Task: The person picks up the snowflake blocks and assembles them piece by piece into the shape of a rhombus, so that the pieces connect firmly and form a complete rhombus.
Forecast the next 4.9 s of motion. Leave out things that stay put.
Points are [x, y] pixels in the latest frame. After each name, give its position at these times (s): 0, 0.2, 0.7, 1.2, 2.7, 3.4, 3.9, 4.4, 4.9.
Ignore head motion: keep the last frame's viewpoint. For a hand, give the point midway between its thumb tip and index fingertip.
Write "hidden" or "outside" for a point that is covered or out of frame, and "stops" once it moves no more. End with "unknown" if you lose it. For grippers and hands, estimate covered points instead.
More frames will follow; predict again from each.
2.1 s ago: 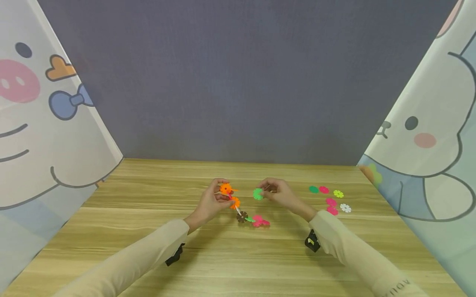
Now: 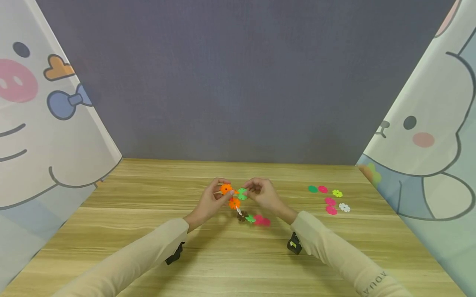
right hand: [242, 194] [242, 195] [241, 195] [241, 195] [307, 190] [314, 190] [313, 191] [315, 191] [311, 188]

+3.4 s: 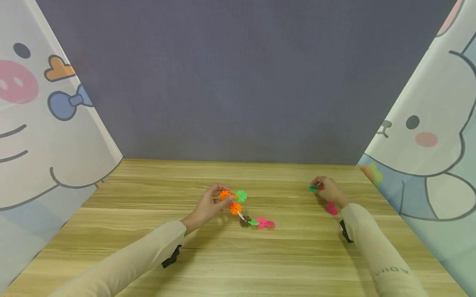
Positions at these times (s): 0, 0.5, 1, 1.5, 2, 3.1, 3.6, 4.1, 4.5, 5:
dark green snowflake block: [313, 189] [313, 189] [313, 190] [310, 189] [297, 190] [260, 192] [251, 193] [250, 193] stops
right hand: [315, 190] [314, 192] [316, 191] [313, 188] [299, 190] [261, 194] [254, 195] [252, 196] stops

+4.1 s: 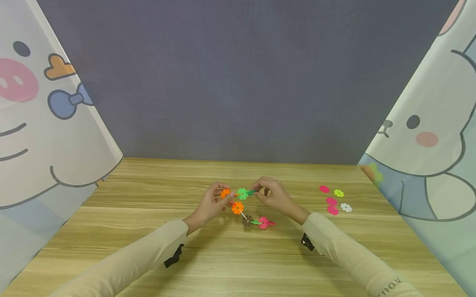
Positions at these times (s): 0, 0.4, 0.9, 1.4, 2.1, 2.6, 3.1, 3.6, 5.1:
left hand: [230, 194] [233, 194] [238, 199] [238, 201] [237, 202] stops
right hand: [252, 196] [252, 197] [250, 198] [249, 198] [247, 201] [245, 201] [256, 199] [288, 200] [334, 204]

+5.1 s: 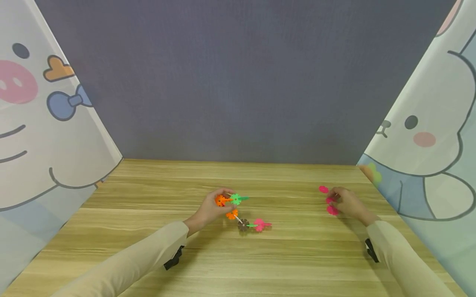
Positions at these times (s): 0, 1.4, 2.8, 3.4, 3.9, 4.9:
pink snowflake block: [330, 200] [317, 198] [257, 199] [254, 199] stops
right hand: [333, 204] [320, 197] [258, 199] [254, 200] [253, 200] [277, 199]

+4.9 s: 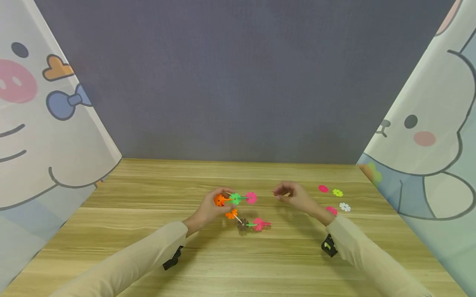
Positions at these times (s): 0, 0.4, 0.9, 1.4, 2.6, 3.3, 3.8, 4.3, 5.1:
magenta snowflake block: [332, 210] [331, 210] [331, 210] [331, 210] [328, 208] [299, 198] [275, 200] [262, 200] [259, 199]
right hand: [276, 198] [302, 205] [324, 210] [334, 215] [334, 207] [303, 201] [277, 204] [263, 205] [259, 205]

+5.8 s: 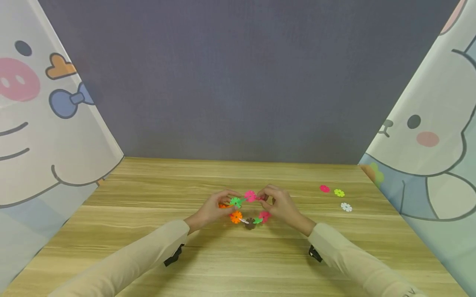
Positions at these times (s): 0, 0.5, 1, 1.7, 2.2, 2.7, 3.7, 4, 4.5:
dark green snowflake block: [243, 199] [244, 200] [239, 202] [238, 204] stops
pink snowflake block: [251, 196] [250, 196] [246, 198] [245, 199] [244, 201] stops
magenta snowflake block: [259, 198] [258, 198] [254, 199] [252, 201] stops
right hand: [258, 204] [258, 204] [255, 204] [252, 205] [251, 205] [253, 205] [303, 194] [312, 192] [324, 189]

